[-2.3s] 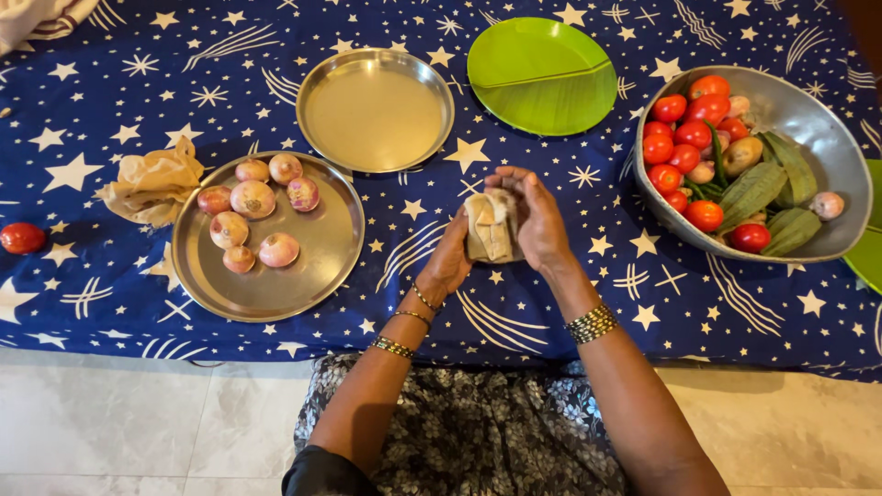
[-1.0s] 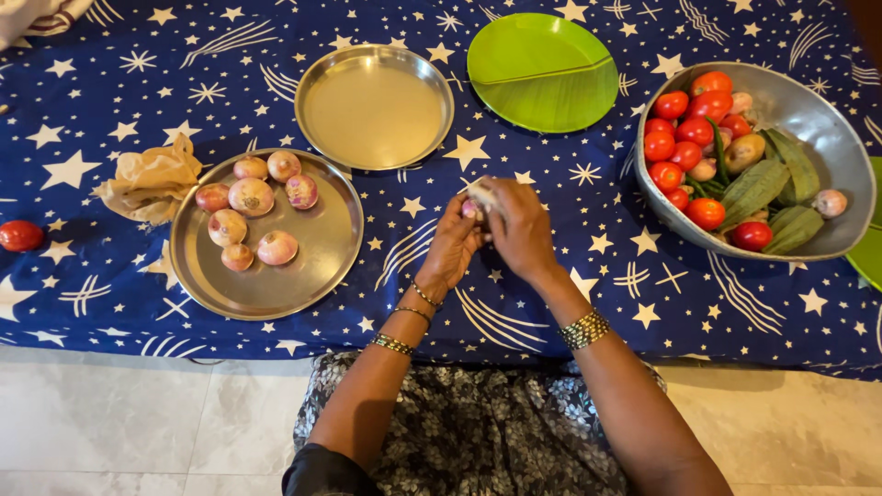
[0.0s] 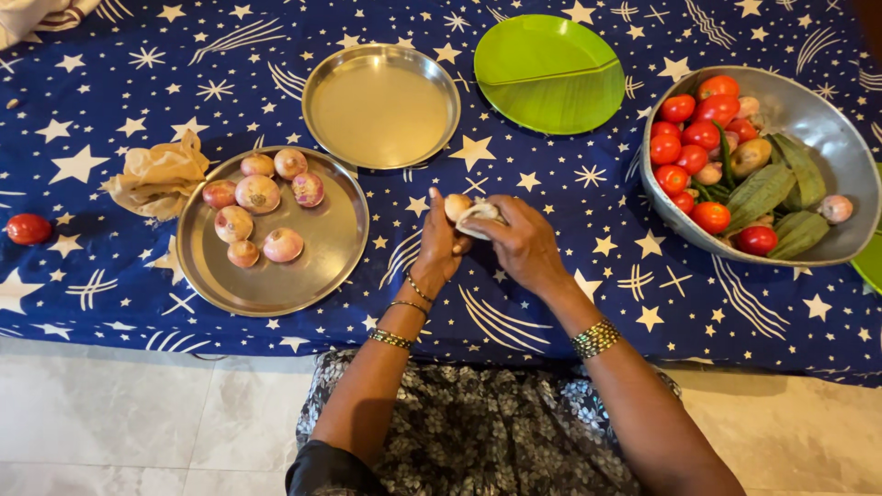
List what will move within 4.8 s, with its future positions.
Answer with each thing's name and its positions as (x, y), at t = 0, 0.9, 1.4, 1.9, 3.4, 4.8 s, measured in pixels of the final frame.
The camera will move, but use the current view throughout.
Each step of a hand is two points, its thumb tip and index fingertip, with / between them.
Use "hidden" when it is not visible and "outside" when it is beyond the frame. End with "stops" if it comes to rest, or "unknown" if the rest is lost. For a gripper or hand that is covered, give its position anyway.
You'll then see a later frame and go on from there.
small peeled pink onion: (458, 207) (461, 208) (463, 208) (464, 202) (466, 207) (475, 209)
small beige wiping cloth: (478, 218) (489, 204) (490, 200) (484, 213) (510, 185) (499, 207)
left hand: (431, 190)/(469, 202) (458, 192)/(473, 203) (443, 191)/(477, 218) (449, 193)/(471, 204) (482, 211)/(471, 198) (455, 199)/(480, 198)
right hand: (486, 225)/(471, 215) (495, 216)/(485, 203) (499, 217)/(487, 195) (494, 224)/(480, 220) (516, 210)/(503, 183) (508, 218)/(501, 196)

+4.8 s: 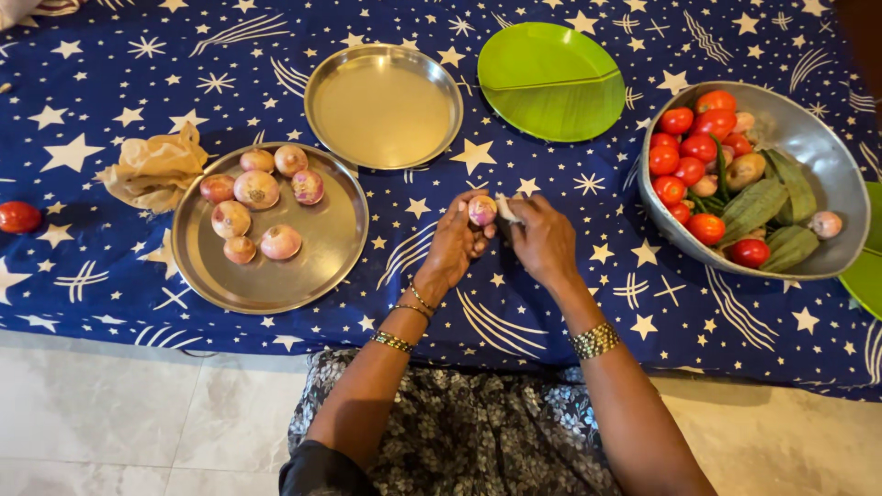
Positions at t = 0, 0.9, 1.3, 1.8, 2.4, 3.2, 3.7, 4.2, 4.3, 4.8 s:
small peeled pink onion: (482, 209) (480, 212) (470, 210) (468, 208) (475, 217) (460, 199) (523, 290) (486, 244) (501, 308) (421, 177)
small beige wiping cloth: (507, 208) (518, 185) (518, 189) (500, 205) (499, 202) (519, 196) (566, 180) (553, 180) (550, 182) (467, 298)
left hand: (462, 199)/(487, 198) (464, 197)/(489, 210) (451, 194)/(480, 204) (464, 199)/(476, 212) (470, 204)/(483, 211) (451, 190)/(467, 182) (514, 273)/(535, 275) (484, 227)/(500, 249) (511, 273)/(512, 301) (402, 168)/(419, 160)
right hand: (515, 219)/(510, 197) (519, 205)/(509, 183) (520, 207)/(510, 187) (504, 217)/(507, 196) (510, 211)/(500, 203) (530, 203)/(520, 190) (570, 186)/(572, 171) (557, 190)/(557, 175) (557, 191)/(555, 177) (474, 291)/(455, 280)

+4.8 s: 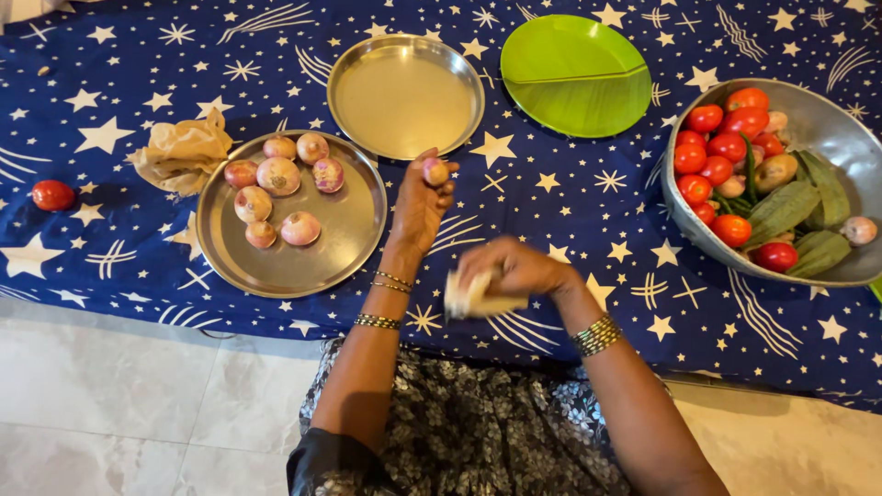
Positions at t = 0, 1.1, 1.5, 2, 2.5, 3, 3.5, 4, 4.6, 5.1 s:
small peeled pink onion: (436, 171) (448, 176) (482, 191) (494, 207) (486, 204) (480, 201) (487, 205) (498, 207) (507, 211) hidden
small beige wiping cloth: (478, 293) (481, 256) (512, 194) (550, 182) (531, 186) (518, 198) (518, 206) (524, 184) (533, 189) (498, 199)
left hand: (417, 161)/(435, 153) (431, 168)/(450, 158) (479, 190)/(490, 189) (478, 195)/(501, 200) (469, 189)/(491, 216) (463, 188)/(485, 212) (472, 189)/(494, 214) (498, 206)/(507, 194) (520, 222)/(514, 202) (507, 218)/(505, 204)
right hand: (485, 287)/(466, 275) (491, 254)/(479, 236) (519, 213)/(514, 189) (551, 196)/(550, 168) (531, 201)/(525, 177) (525, 206)/(516, 198) (528, 209)/(518, 203) (524, 197)/(522, 178) (533, 190)/(531, 177) (518, 200)/(503, 189)

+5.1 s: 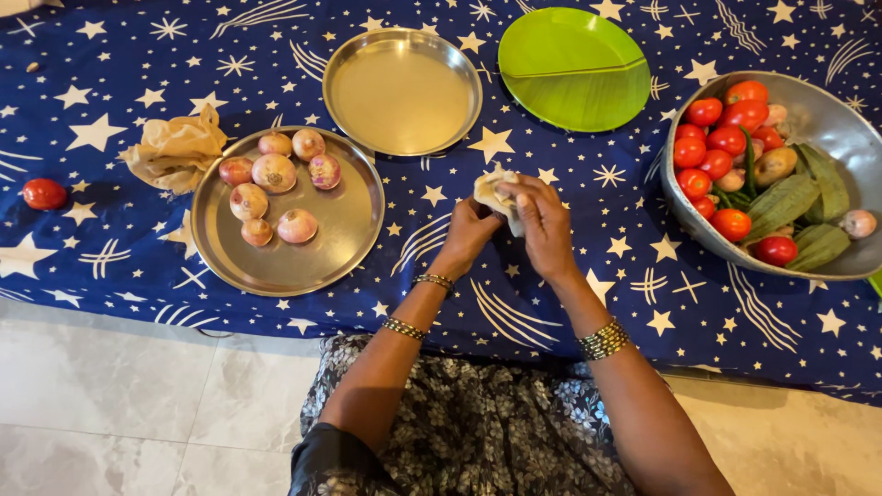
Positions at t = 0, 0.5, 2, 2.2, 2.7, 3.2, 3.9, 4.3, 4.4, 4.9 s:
small peeled pink onion: hidden hidden (516, 218) (519, 215) hidden hidden hidden (519, 210) (514, 204) (510, 201)
small beige wiping cloth: (498, 194) (498, 198) (508, 195) (530, 194) (505, 194) (491, 198) (517, 190) (542, 189) (558, 190) (486, 190)
left hand: (506, 213)/(505, 200) (514, 219)/(512, 209) (523, 227)/(523, 223) (522, 228)/(527, 203) (501, 204)/(510, 179) (502, 208)/(501, 191) (510, 216)/(510, 203) (518, 221)/(522, 195) (513, 218)/(517, 186) (496, 213)/(498, 195)
right hand: (518, 196)/(503, 185) (503, 204)/(507, 177) (527, 187)/(515, 197) (552, 182)/(530, 183) (521, 187)/(510, 181) (489, 206)/(497, 191) (518, 190)/(516, 181) (549, 177)/(550, 170) (571, 170)/(571, 164) (484, 200)/(487, 182)

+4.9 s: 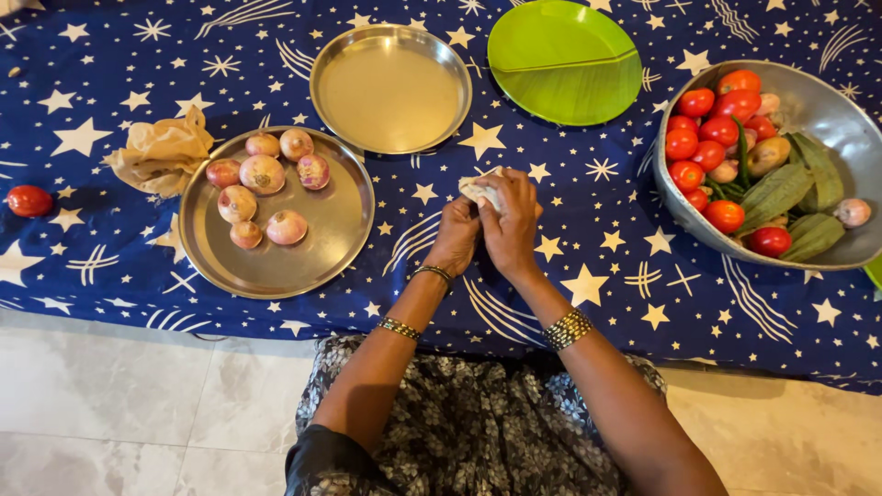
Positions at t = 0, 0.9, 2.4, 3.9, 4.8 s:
small peeled pink onion: (506, 200) (499, 195) hidden (517, 228) (496, 196)
small beige wiping cloth: (481, 190) (535, 192) (468, 205) (512, 202) (551, 189)
left hand: (492, 213)/(494, 195) (494, 205)/(501, 179) (480, 211)/(486, 197) (512, 218)/(519, 222) (486, 195)/(492, 186)
right hand: (480, 200)/(482, 182) (554, 174)/(545, 170) (464, 214)/(473, 195) (517, 185)/(514, 196) (570, 164)/(545, 161)

